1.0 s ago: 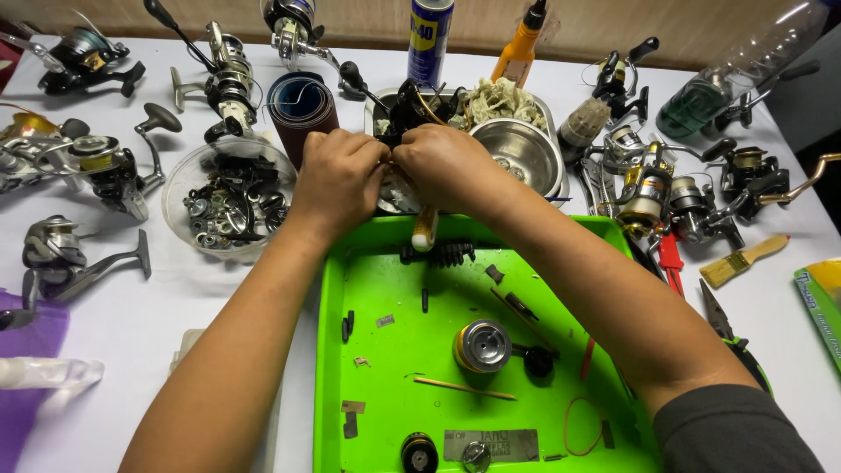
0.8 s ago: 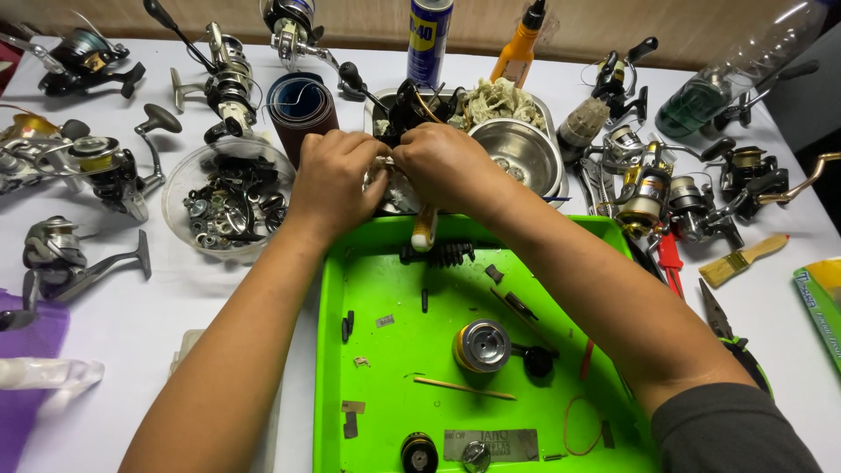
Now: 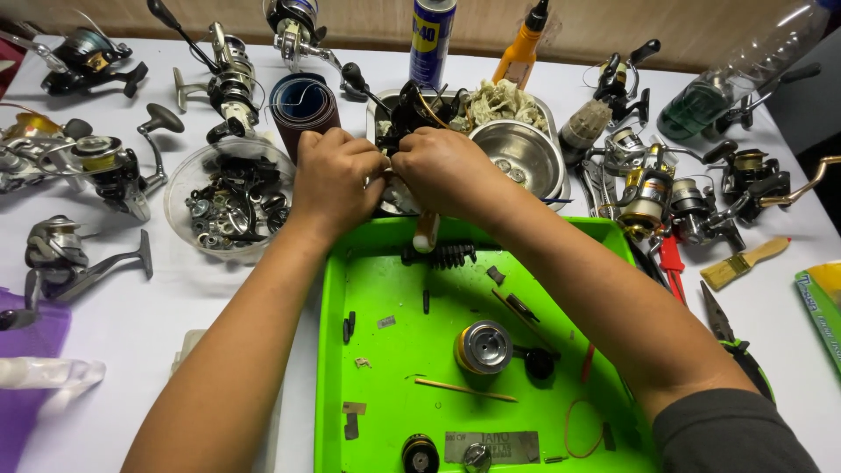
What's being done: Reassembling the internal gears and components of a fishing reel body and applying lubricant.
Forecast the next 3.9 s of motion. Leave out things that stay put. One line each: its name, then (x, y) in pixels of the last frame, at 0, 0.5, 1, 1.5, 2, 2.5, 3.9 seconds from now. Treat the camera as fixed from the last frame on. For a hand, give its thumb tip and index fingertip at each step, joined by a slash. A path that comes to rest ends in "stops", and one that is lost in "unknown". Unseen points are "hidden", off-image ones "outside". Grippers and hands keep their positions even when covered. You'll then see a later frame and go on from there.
right hand: (404, 170)/(405, 171) (408, 171)/(406, 176) (404, 172)/(405, 175) (403, 176)/(406, 176) (399, 170)/(406, 176) (404, 171)/(410, 178) (418, 160)/(409, 150)

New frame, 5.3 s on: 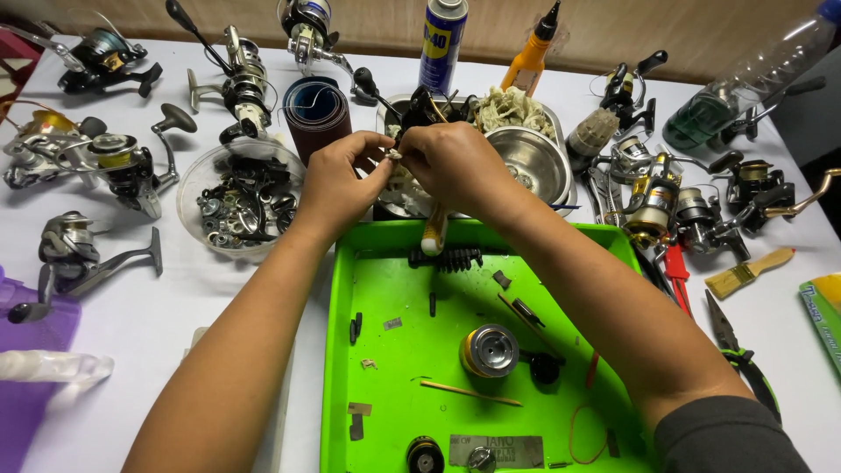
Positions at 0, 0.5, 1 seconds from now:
right hand: (407, 156)/(404, 155) (406, 152)/(400, 152) (412, 160)/(406, 138)

